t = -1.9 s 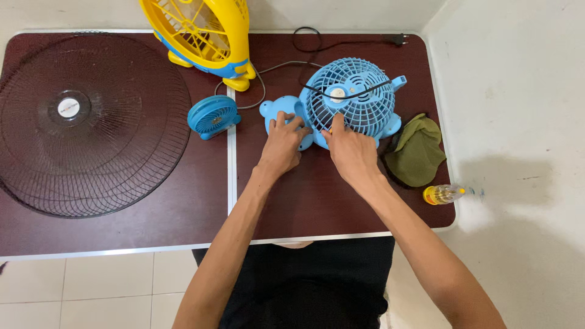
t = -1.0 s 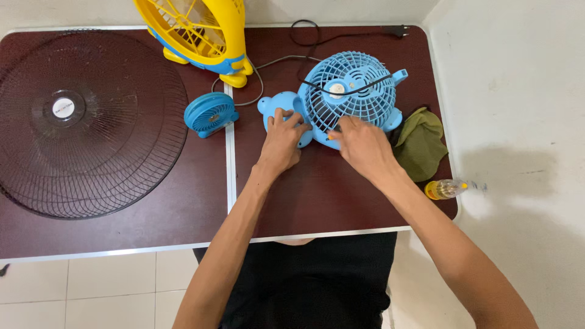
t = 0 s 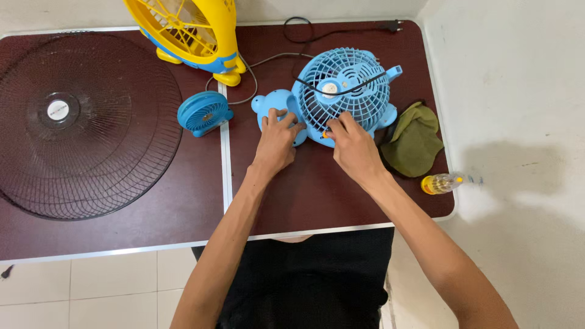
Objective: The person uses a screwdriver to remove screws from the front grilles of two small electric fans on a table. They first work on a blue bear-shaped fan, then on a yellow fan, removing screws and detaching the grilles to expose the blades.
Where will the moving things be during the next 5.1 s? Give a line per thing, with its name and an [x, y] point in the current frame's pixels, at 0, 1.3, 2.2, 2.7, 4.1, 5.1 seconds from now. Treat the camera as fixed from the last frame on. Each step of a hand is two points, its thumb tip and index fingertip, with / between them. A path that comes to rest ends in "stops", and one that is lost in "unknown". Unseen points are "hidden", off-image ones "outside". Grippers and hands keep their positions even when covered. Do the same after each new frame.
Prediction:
light blue bear-shaped fan: [332, 95] [333, 103] [338, 101] [342, 103] [367, 43] [360, 44]
orange and black screwdriver: [326, 135] [319, 173] [289, 165] [334, 181] [408, 70] [365, 121]
left hand: [286, 147]/[304, 127] [250, 141]/[253, 125] [234, 137]/[241, 124] [267, 109]/[273, 86] [342, 72]/outside [320, 110]/[298, 63]
right hand: [329, 134]/[330, 126] [305, 176]/[302, 167] [290, 156]/[273, 137] [324, 163]/[310, 147] [398, 54]/[433, 19] [360, 116]/[379, 86]

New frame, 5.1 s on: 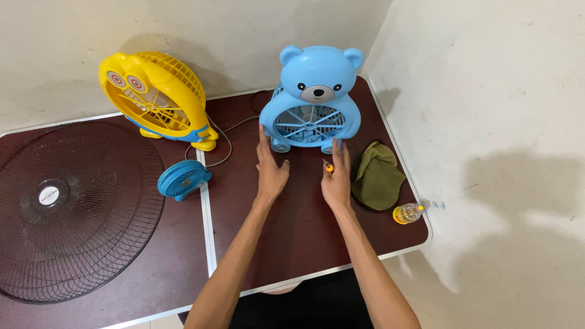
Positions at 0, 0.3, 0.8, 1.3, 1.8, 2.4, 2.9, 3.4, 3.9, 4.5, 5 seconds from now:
light blue bear-shaped fan: [313, 103] [313, 95] [315, 86] [322, 77] stops
small teal-blue mini fan: [183, 179] [183, 179] [183, 179] [183, 179] [183, 179] [183, 179] [174, 187] [213, 178] [269, 161] [266, 127] [264, 120]
orange and black screwdriver: [329, 168] [322, 162] [324, 153] [327, 164] [274, 196] [219, 190] [205, 192] [246, 195] [299, 182] [294, 146] [290, 141]
left hand: [286, 164]/[260, 128] [292, 154]/[260, 117] [294, 146]/[263, 107] [288, 154]/[263, 119] [209, 201]/[208, 185] [151, 219]/[140, 205] [153, 211]/[146, 198] [196, 196]/[183, 178] [258, 181]/[243, 153] [260, 149]/[242, 122] [257, 147]/[235, 119]
right hand: [324, 163]/[335, 137] [322, 162]/[333, 134] [323, 153]/[334, 124] [319, 164]/[317, 154] [260, 198]/[253, 200] [205, 191]/[201, 173] [193, 194]/[192, 169] [233, 192]/[235, 167] [287, 178]/[292, 154] [284, 143]/[289, 120] [281, 138]/[287, 116]

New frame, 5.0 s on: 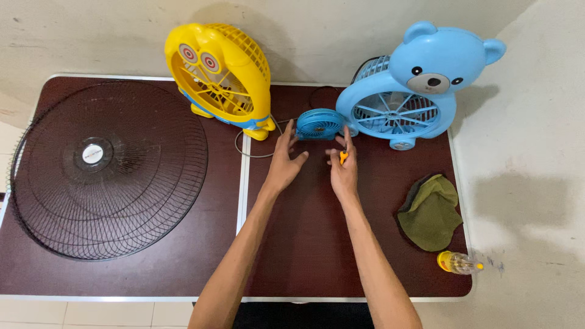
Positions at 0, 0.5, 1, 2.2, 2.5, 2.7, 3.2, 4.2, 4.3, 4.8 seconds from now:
orange and black screwdriver: [344, 156] [307, 179] [276, 182] [273, 147] [272, 144] [273, 142] [274, 146] [254, 236] [253, 238] [240, 228]
left hand: [307, 155]/[290, 119] [243, 173]/[238, 152] [216, 186]/[219, 172] [245, 152]/[241, 126] [246, 152]/[240, 125] [248, 152]/[241, 126] [245, 165]/[237, 139] [237, 235]/[235, 229] [236, 232]/[235, 229] [223, 223]/[221, 219]
right hand: [334, 151]/[348, 128] [295, 174]/[290, 168] [267, 183]/[264, 179] [272, 150]/[267, 130] [271, 147]/[268, 126] [272, 145]/[270, 125] [273, 149]/[271, 138] [246, 231]/[241, 227] [247, 233]/[242, 229] [234, 225]/[229, 219]

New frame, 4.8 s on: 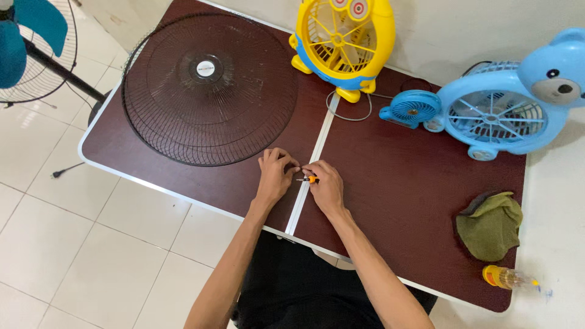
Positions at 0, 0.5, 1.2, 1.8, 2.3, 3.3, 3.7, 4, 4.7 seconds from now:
yellow cartoon fan: [344, 41] [344, 41] [344, 41] [344, 41] [339, 40] [357, 79] [406, 121] [454, 153] [450, 193]
orange and black screwdriver: [312, 179] [320, 180] [369, 122] [380, 67] [381, 50] [410, 113] [468, 169] [503, 208] [461, 250]
left hand: [297, 169]/[297, 166] [295, 170]/[297, 163] [308, 100]/[309, 85] [310, 44]/[308, 18] [312, 35]/[308, 8] [320, 77]/[319, 52] [359, 123]/[367, 100] [404, 159]/[414, 139] [394, 184]/[407, 177]
right hand: [307, 174]/[304, 168] [312, 168]/[311, 158] [356, 107]/[366, 90] [370, 52]/[396, 16] [368, 43]/[388, 22] [386, 109]/[404, 95] [437, 161]/[466, 144] [482, 201]/[508, 186] [457, 247]/[468, 233]

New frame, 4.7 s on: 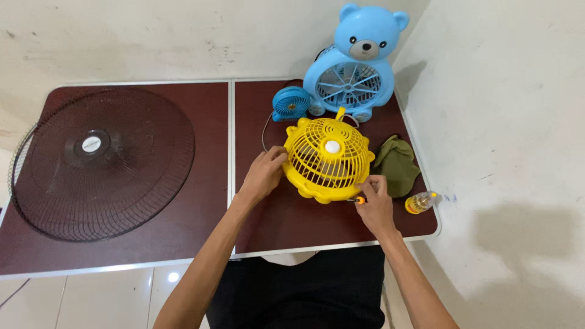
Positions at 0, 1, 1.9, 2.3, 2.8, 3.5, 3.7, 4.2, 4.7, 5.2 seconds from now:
yellow cartoon fan: [329, 158] [320, 153] [314, 149] stops
orange and black screwdriver: [359, 199] [339, 197] [335, 180] [333, 181] [325, 178] [284, 150] [278, 144] [281, 138] [273, 150] [273, 153]
left hand: [282, 170]/[286, 160] [275, 162]/[281, 151] [286, 186]/[283, 145] [284, 183]/[282, 144] [275, 164]/[276, 139] [242, 164]/[244, 155] [234, 164]/[237, 155] [210, 160]/[215, 154] [259, 172]/[259, 161] [262, 172]/[263, 160]
right hand: [357, 198]/[357, 183] [335, 199]/[338, 188] [326, 177]/[330, 160] [322, 178]/[328, 161] [311, 175]/[323, 159] [281, 156]/[281, 143] [273, 152]/[273, 136] [277, 145]/[282, 133] [270, 156]/[275, 141] [270, 159]/[273, 144]

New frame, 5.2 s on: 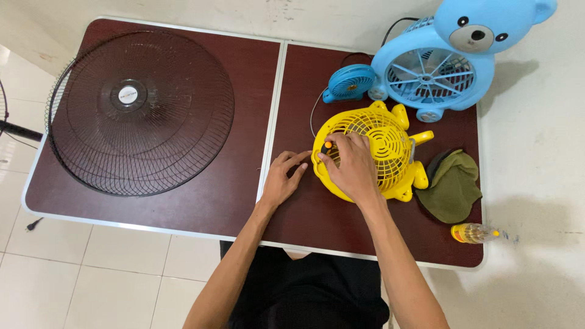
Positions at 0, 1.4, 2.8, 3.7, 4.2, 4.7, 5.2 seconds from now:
left hand: [306, 165]/[309, 151] [295, 157]/[298, 145] [283, 139]/[284, 123] [338, 166]/[345, 152] [337, 158]/[336, 147] [335, 152]/[337, 143] [332, 147]/[328, 136]
right hand: [320, 156]/[328, 140] [320, 152]/[317, 135] [333, 148]/[332, 142] [369, 138]/[366, 138] stops

